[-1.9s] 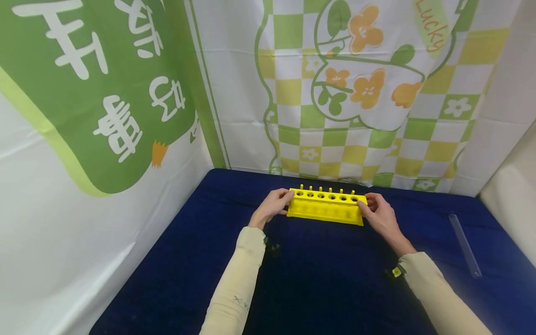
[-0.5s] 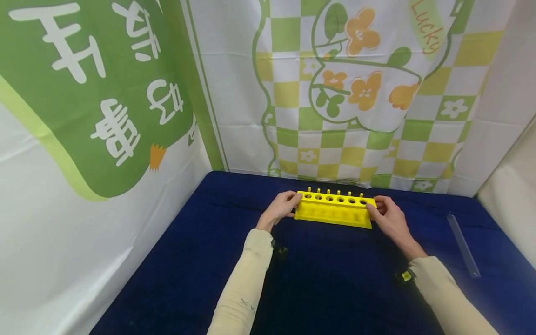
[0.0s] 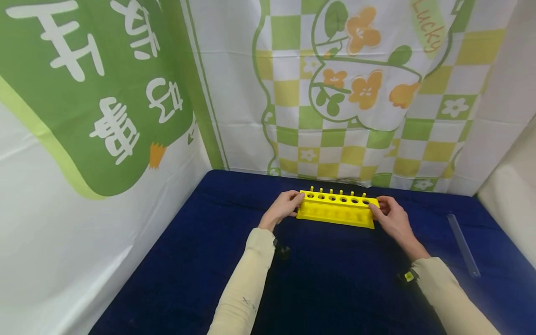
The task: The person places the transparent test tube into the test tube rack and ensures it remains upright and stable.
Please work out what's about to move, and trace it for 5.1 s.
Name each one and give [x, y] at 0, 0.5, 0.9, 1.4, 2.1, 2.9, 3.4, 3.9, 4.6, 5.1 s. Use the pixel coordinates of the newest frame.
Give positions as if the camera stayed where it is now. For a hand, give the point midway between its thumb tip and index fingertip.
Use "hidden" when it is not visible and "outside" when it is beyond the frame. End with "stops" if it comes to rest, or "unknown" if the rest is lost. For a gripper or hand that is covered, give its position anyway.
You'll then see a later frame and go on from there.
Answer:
right hand: [364, 201] [364, 202] [365, 202] [366, 202] [375, 200] [392, 200] [398, 201] [404, 203] [415, 205] [424, 207]

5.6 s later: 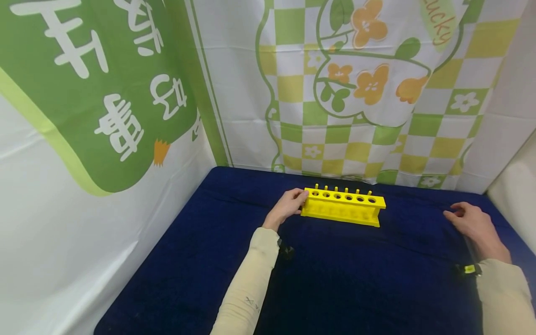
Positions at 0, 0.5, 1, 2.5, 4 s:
transparent test tube: [472, 246] [472, 246] [472, 246] [472, 243] [467, 224]
right hand: [439, 209] [445, 212] [456, 216] [456, 227] [454, 199]

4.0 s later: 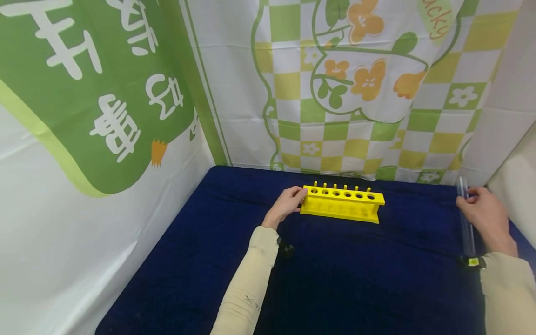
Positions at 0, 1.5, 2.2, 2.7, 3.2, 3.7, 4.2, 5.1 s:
transparent test tube: [466, 220] [452, 207] [433, 200] [423, 198] [415, 192] [406, 184] [398, 175] [385, 167]
right hand: [453, 194] [441, 188] [425, 181] [417, 180] [407, 177] [399, 170] [390, 163] [380, 156]

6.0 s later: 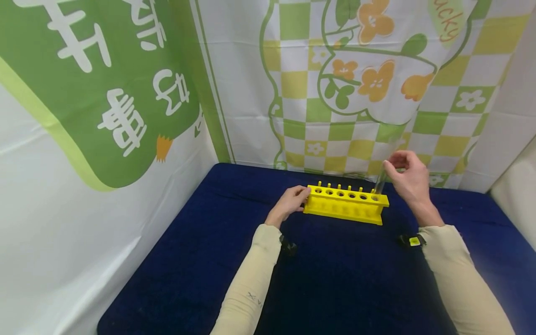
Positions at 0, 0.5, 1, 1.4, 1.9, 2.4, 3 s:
transparent test tube: [384, 171] [383, 175] [382, 179] [381, 181] [380, 184] [379, 187] [377, 189]
right hand: [378, 160] [377, 164] [377, 167] [376, 170] [374, 172] [372, 177] [371, 181]

